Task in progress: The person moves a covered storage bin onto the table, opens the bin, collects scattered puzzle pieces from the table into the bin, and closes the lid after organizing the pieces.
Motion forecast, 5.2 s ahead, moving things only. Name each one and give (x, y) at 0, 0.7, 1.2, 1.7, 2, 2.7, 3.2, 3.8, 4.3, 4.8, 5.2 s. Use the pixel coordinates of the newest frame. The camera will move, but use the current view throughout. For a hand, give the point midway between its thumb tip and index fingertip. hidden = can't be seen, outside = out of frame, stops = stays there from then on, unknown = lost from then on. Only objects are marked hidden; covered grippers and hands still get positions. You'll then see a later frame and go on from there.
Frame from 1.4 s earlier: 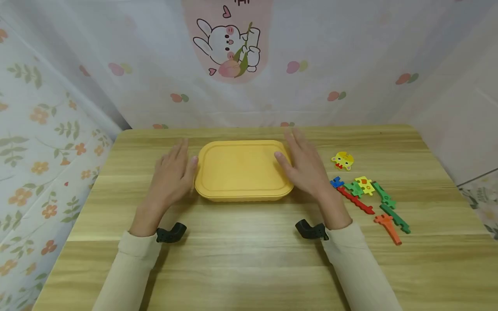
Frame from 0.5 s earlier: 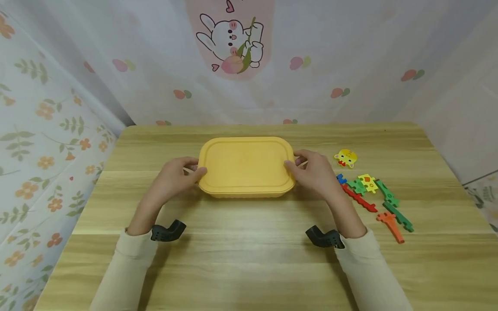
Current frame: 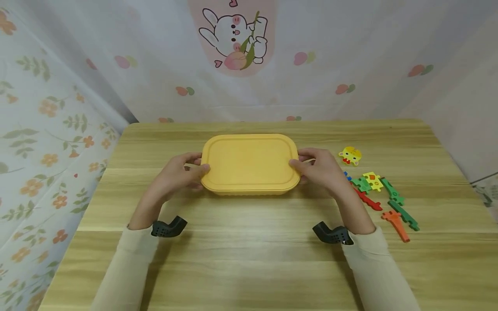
yellow plastic bin lid: (250, 162) (250, 162) (249, 161) (251, 159) (250, 161) (243, 179) (244, 201) (248, 222) (250, 234) (256, 239) (256, 241)
left hand: (208, 161) (209, 160) (208, 161) (209, 160) (209, 160) (194, 176) (191, 197) (195, 218) (197, 231) (206, 233) (208, 235)
right hand: (294, 159) (295, 158) (295, 157) (297, 155) (298, 154) (295, 172) (297, 190) (302, 208) (306, 221) (308, 229) (307, 230)

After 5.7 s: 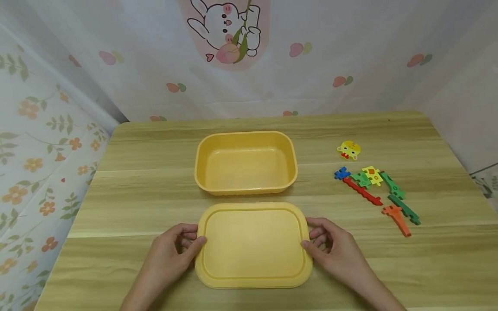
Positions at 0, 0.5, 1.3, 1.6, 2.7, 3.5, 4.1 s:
left hand: (205, 236) (205, 238) (204, 237) (195, 227) (199, 161) stops
right hand: (305, 233) (304, 232) (305, 230) (315, 221) (329, 179) (354, 181) (358, 184)

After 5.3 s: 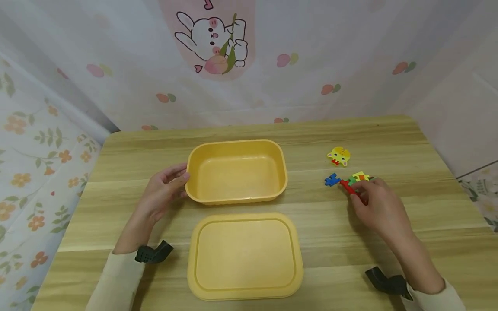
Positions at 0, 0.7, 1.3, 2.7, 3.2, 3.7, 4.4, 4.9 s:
long red puzzle piece: (353, 192) (353, 185) (349, 188) (332, 168) (326, 158) (319, 153) (303, 149) (290, 149)
right hand: (356, 194) (357, 186) (350, 183) (337, 162) (330, 151) (324, 145) (307, 140) (294, 139)

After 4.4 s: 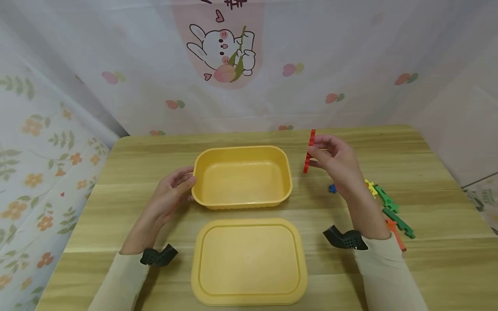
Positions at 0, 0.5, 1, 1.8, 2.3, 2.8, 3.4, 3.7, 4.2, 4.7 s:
long red puzzle piece: (309, 151) (297, 151) (284, 150) (270, 155) (262, 162) (260, 164) (257, 167) (256, 169) (260, 178) (262, 178)
right hand: (312, 145) (299, 144) (286, 143) (271, 150) (260, 159) (258, 163) (256, 168) (255, 169) (260, 167) (266, 167)

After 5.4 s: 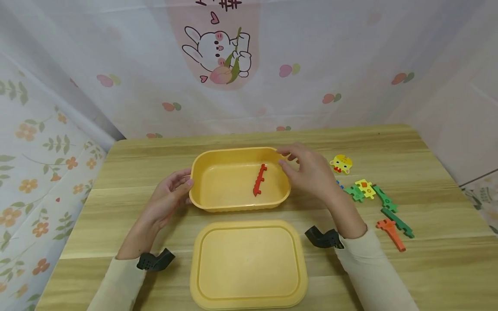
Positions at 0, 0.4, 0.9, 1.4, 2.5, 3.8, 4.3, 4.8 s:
yellow animal-head puzzle piece: (341, 164) (341, 164) hidden hidden (340, 158) (338, 161) (337, 157) (332, 154)
right hand: (281, 158) (298, 150) (308, 150) (323, 150) (337, 153) (334, 159) (334, 155) (330, 151)

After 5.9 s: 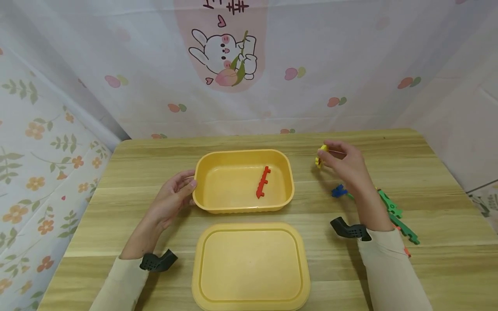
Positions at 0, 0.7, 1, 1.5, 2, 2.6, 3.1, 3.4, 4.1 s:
yellow animal-head puzzle piece: (321, 155) (315, 151) (312, 151) (307, 150) (294, 155) (287, 158) (280, 162) (277, 164) (270, 167)
right hand: (324, 147) (320, 142) (316, 142) (312, 141) (300, 145) (291, 149) (284, 153) (281, 155) (271, 161)

